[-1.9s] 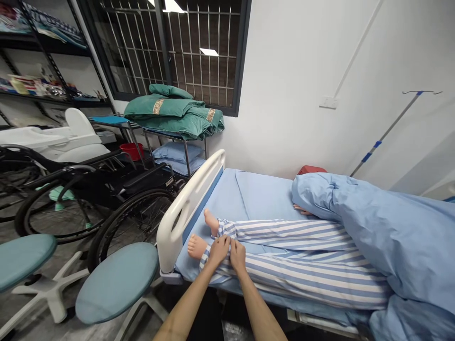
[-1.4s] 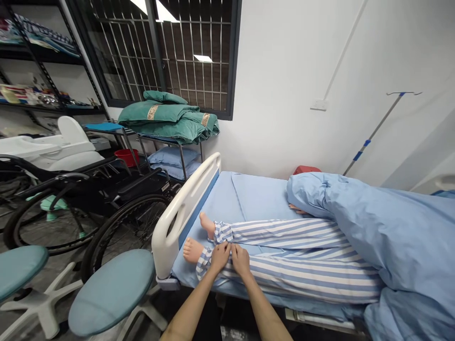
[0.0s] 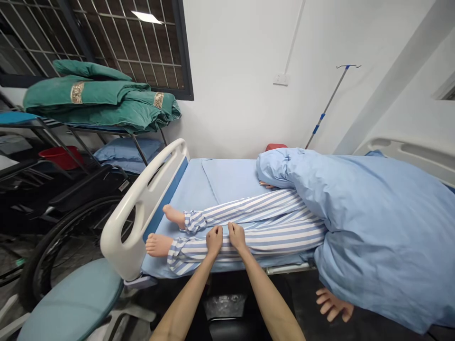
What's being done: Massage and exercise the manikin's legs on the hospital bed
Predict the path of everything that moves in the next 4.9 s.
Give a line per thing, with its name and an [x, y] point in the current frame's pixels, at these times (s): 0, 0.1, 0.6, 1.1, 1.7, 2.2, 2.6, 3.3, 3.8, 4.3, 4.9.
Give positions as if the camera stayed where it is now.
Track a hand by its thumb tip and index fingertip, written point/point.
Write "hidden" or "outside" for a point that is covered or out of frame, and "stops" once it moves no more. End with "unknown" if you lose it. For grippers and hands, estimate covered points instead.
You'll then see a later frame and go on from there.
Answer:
left hand: [221, 227]/[222, 235] [225, 226]/[226, 235] [238, 222]/[239, 230] [246, 222]/[249, 230] [259, 225]/[260, 232] [265, 223]/[266, 230] [276, 223]/[276, 231] [289, 219]/[288, 227] [297, 220]/[297, 228] [304, 220]/[306, 227] [271, 224]/[272, 234]
right hand: [229, 223]/[229, 233] [231, 223]/[231, 232] [244, 222]/[241, 231] [252, 222]/[250, 231] [267, 220]/[264, 229] [277, 219]/[276, 229] [283, 216]/[281, 226] [296, 213]/[291, 222] [306, 212]/[301, 221] [317, 210]/[310, 217] [312, 213]/[306, 218]

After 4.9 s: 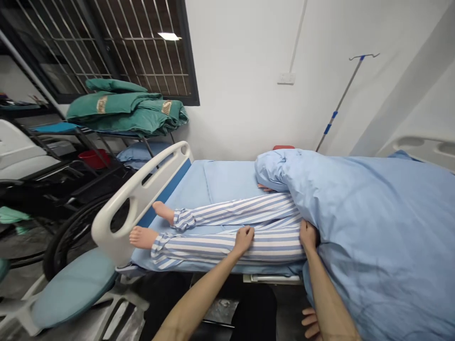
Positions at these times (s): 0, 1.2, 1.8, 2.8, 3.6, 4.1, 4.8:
left hand: [252, 228]/[253, 239] [153, 257]/[153, 260] [153, 263]/[154, 265] [168, 293]/[166, 284] [180, 222]/[171, 218] [167, 216]/[161, 213] [178, 218]/[179, 212]
right hand: [303, 220]/[298, 225] [232, 241]/[231, 243] [233, 238]/[233, 241] [232, 238]/[232, 239] [227, 233]/[226, 235] stops

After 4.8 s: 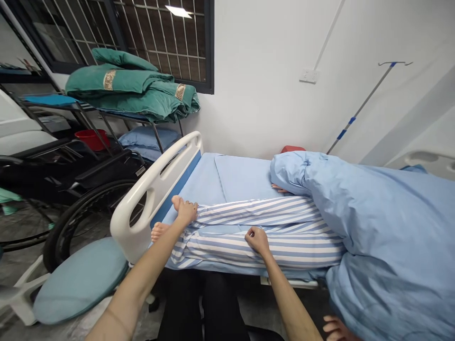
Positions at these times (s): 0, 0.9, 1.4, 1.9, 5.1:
left hand: [196, 214]/[196, 207] [199, 217]/[202, 207] [196, 221]/[201, 210] [204, 214]/[209, 201] [199, 208]/[188, 216]
right hand: [249, 234]/[248, 237] [249, 235]/[248, 237] [249, 235]/[248, 237] [248, 235]/[247, 236] [201, 217]/[201, 210]

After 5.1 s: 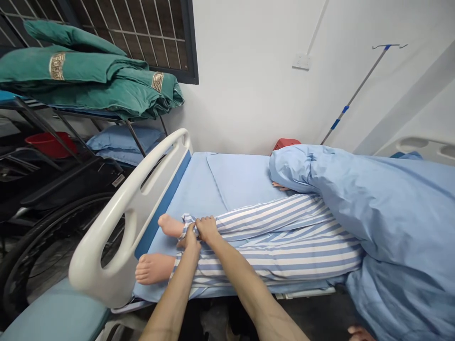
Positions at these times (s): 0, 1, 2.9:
manikin leg in striped pajamas: [245, 221] [304, 171] [286, 178]
left hand: [196, 221]/[184, 234] [303, 102]/[257, 77] [283, 120]/[233, 99]
right hand: [199, 231]/[198, 222] [287, 115]/[286, 115] unknown

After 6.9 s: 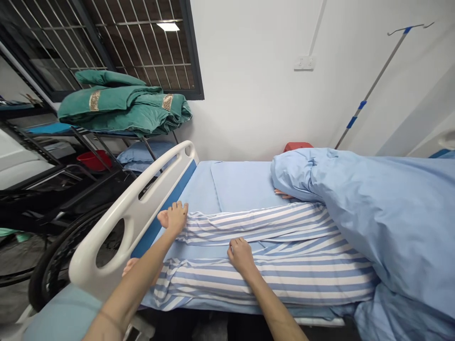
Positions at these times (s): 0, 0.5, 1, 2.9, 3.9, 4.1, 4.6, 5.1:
manikin leg in striped pajamas: [239, 281] [239, 281] [239, 281] [242, 273] [289, 249] [246, 271] [236, 283] [236, 283]
left hand: [184, 212]/[186, 208] [180, 238]/[179, 235] [168, 244]/[171, 237] [152, 241]/[146, 233] unknown
right hand: [232, 247]/[230, 248] [233, 247]/[231, 249] [230, 251]/[228, 251] [160, 279]/[169, 253] [180, 208]/[199, 177] [159, 272]/[170, 241] [179, 297]/[184, 273] [175, 302]/[181, 275]

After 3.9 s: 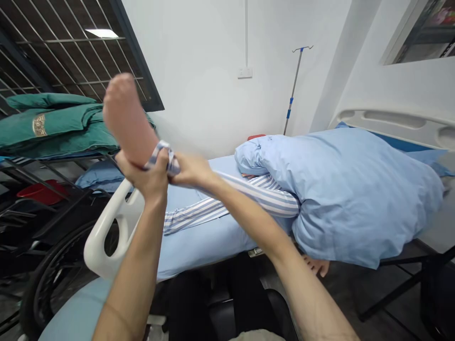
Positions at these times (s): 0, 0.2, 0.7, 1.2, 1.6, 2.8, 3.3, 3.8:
manikin leg in striped pajamas: [231, 187] [218, 216] [220, 241] [220, 239] [218, 213] [218, 223] [224, 236] [223, 227]
right hand: [166, 175]/[174, 160] [160, 229]/[163, 212] [179, 260]/[179, 247] [176, 262]/[177, 247] [159, 226]/[166, 208] [163, 240]/[170, 224] [180, 257]/[181, 244] [170, 250]/[174, 233]

